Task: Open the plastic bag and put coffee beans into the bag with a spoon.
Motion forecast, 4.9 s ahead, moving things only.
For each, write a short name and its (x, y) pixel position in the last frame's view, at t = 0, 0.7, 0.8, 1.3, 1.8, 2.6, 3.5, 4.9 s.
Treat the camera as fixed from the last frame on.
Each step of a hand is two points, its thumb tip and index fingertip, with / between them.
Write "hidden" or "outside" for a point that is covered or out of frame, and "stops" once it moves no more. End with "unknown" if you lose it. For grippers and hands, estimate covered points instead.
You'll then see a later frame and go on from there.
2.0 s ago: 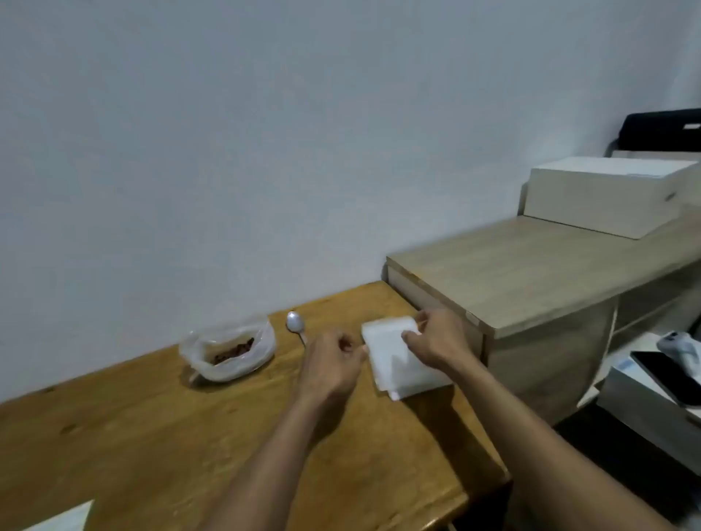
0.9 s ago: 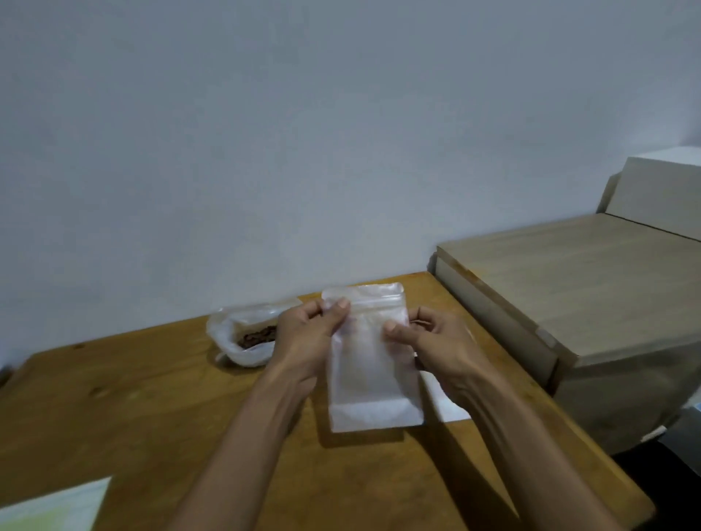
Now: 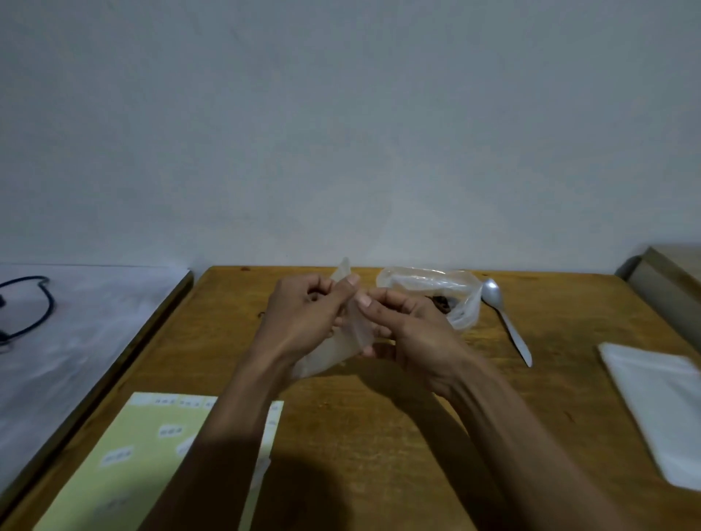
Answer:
translucent zip pouch: (334, 337) (364, 365) (364, 363) (370, 364) (366, 341) (373, 340) (387, 337) (386, 336)
metal spoon: (505, 317) (505, 317) (505, 317) (505, 317) (505, 317) (504, 317) (475, 314) (462, 314)
left hand: (355, 274)/(349, 302) (395, 296)/(362, 332) (379, 299)/(362, 334) (376, 316)/(363, 338) (395, 399)/(382, 296) (412, 376)/(385, 289) (426, 372)/(394, 283) (429, 355)/(388, 285)
right hand: (358, 301)/(347, 302) (385, 317)/(375, 327) (383, 319)/(380, 332) (386, 325)/(394, 307) (397, 347)/(379, 321) (512, 339)/(517, 352) (487, 307)/(478, 312) (477, 305)/(467, 312)

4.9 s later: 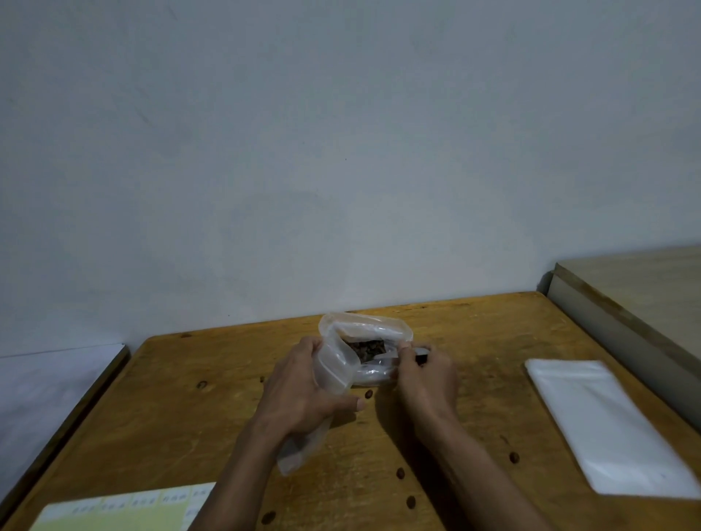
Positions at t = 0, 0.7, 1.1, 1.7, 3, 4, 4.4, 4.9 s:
translucent zip pouch: (324, 389) (321, 382) (322, 385) (322, 385) (309, 364) (321, 395) outside outside
metal spoon: (399, 353) (387, 328) (386, 349) (402, 336) hidden hidden hidden (399, 364)
left hand: (366, 402)/(324, 335) (364, 395)/(321, 336) (366, 397)/(325, 337) (367, 399)/(323, 338) (308, 359)/(273, 321) (305, 336)/(308, 339) (252, 427)/(258, 442) (234, 483)/(208, 502)
right hand: (408, 342)/(401, 350) (414, 310)/(406, 320) (397, 339)/(391, 338) (430, 322)/(423, 330) (329, 309)/(333, 319) (331, 331)/(328, 339) (307, 428)/(309, 438) (276, 481)/(283, 469)

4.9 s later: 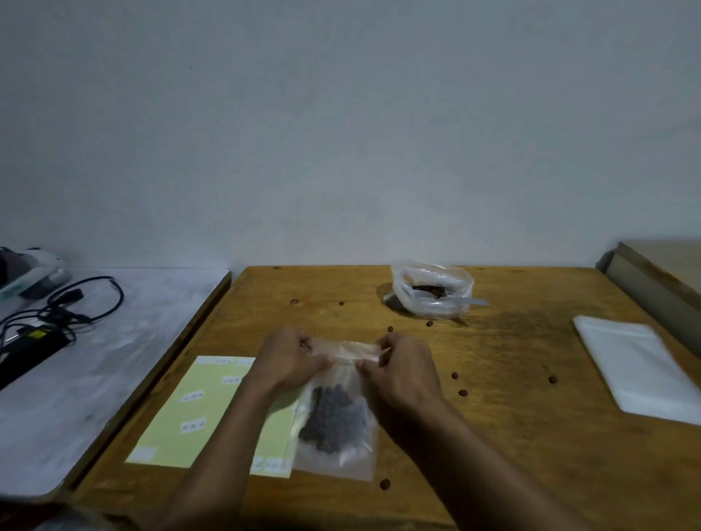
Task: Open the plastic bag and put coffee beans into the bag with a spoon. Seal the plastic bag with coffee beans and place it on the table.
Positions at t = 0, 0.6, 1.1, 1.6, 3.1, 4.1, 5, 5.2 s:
translucent zip pouch: (337, 411) (359, 374) stops
translucent zip pouch: (637, 367) (637, 367) (635, 363) (646, 344) (419, 276) (416, 267) (420, 284) (415, 286)
left hand: (330, 357)/(314, 364) (473, 301)/(462, 288) (631, 356)/(596, 328) (622, 323)/(572, 310) (416, 242)/(418, 265) (423, 243)/(410, 279) (451, 321)/(424, 243) (443, 312)/(420, 249)
right hand: (363, 359)/(368, 352) (503, 299)/(509, 290) (629, 353)/(667, 338) (689, 316)/(685, 320) (420, 257)/(409, 259) (422, 258)/(421, 280) (433, 280)/(429, 273) (435, 276)/(449, 267)

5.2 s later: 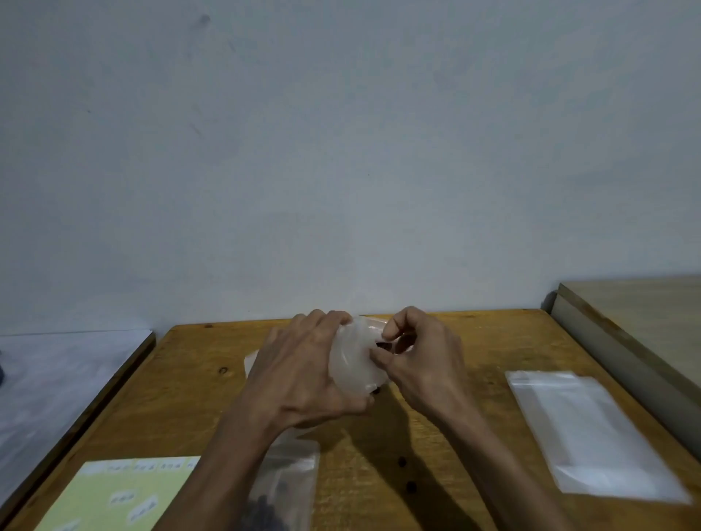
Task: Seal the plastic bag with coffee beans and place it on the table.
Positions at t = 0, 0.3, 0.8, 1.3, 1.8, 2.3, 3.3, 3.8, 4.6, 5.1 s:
translucent zip pouch: (346, 365) (321, 380) (317, 391) (329, 386) (318, 393) (321, 394) (319, 393) (318, 396) stops
metal spoon: (378, 357) (378, 357) (396, 356) (406, 354) (416, 349) (404, 331) (419, 345) (412, 332) (418, 351) (401, 327)
left hand: (378, 398)/(354, 316) (360, 406)/(337, 323) (363, 394)/(345, 329) (372, 393)/(354, 326) (364, 397)/(346, 337) (368, 392)/(344, 333) (366, 395)/(338, 333) (368, 391)/(340, 338) (370, 394)/(337, 334) (372, 388)/(337, 330)
right hand: (371, 349)/(384, 338) (386, 339)/(388, 332) (410, 348)/(407, 349) (423, 352)/(411, 351) (450, 340)/(437, 351) (433, 315)/(420, 321) (457, 334)/(444, 342) (436, 323)/(427, 328) (455, 343)/(442, 348) (429, 311)/(417, 322)

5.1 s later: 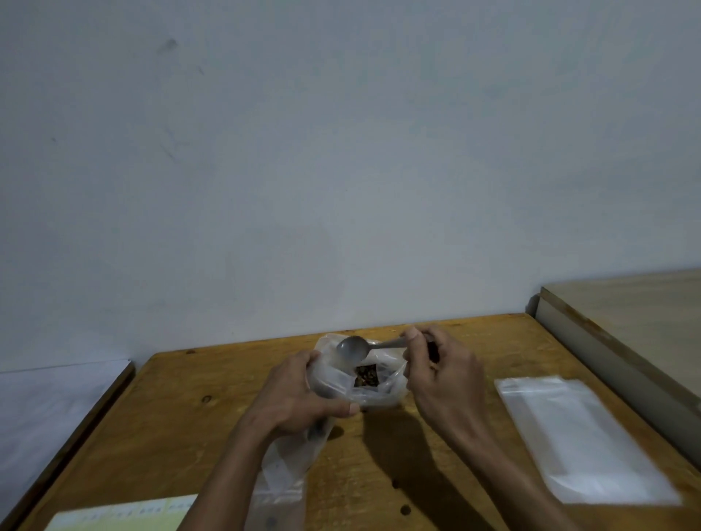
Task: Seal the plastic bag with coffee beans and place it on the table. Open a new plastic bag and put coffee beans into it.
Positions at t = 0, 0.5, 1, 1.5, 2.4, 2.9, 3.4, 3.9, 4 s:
translucent zip pouch: (303, 427) (303, 390) (324, 371) (337, 380) outside outside outside stops
translucent zip pouch: (578, 439) (578, 439) (578, 439) (578, 439) (578, 439) (578, 439) (578, 439) (555, 437) (553, 432)
metal spoon: (386, 345) (395, 385) stops
left hand: (360, 410)/(322, 349) (343, 379)/(301, 318) (295, 334)/(290, 316) (308, 341)/(311, 335) (312, 451)/(301, 462) (320, 476)/(296, 483) (413, 407)/(400, 398) (541, 441)/(515, 402) (541, 437)/(509, 391)
right hand: (412, 328)/(401, 339) (386, 353)/(397, 338) (357, 313)/(357, 318) (350, 340)/(353, 334) (365, 453)/(377, 462) (352, 479)/(366, 435) (450, 409)/(453, 386) (553, 434)/(583, 403) (570, 422)/(589, 393)

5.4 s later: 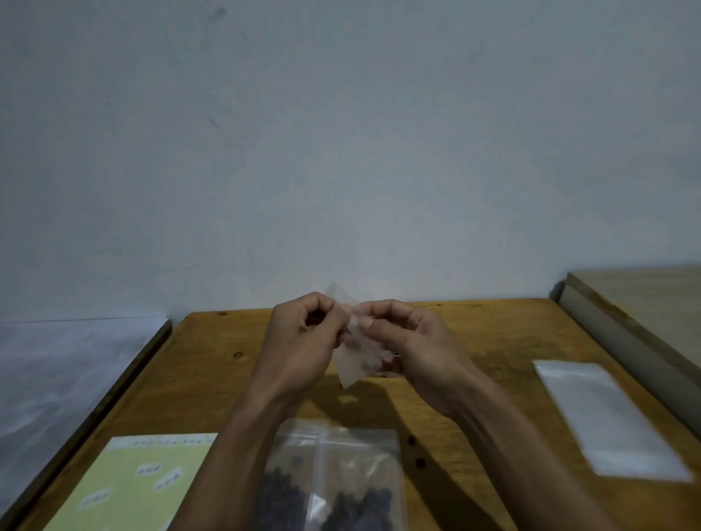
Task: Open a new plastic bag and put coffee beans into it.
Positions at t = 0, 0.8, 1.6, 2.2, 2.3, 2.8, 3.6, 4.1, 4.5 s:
translucent zip pouch: (354, 342) (370, 334) (344, 354) (336, 378) (334, 380) (328, 385) (323, 396) (327, 392) (332, 390)
metal spoon: hidden hidden hidden (418, 336) (410, 333) (401, 335) (403, 348) (418, 353) (425, 335)
left hand: (343, 307)/(344, 328) (355, 317)/(340, 345) (372, 389)/(352, 317) (377, 386)/(352, 324) (377, 386)/(350, 326) (373, 385)/(343, 331) (371, 396)/(349, 355) (376, 392)/(349, 340) (379, 389)/(347, 335)
right hand: (359, 321)/(353, 317) (389, 305)/(389, 302) (381, 334)/(384, 320) (422, 332)/(425, 333) (418, 316)/(418, 320) (416, 324)/(417, 322) (407, 357)/(405, 349) (429, 347)/(422, 356) (448, 326)/(439, 335)

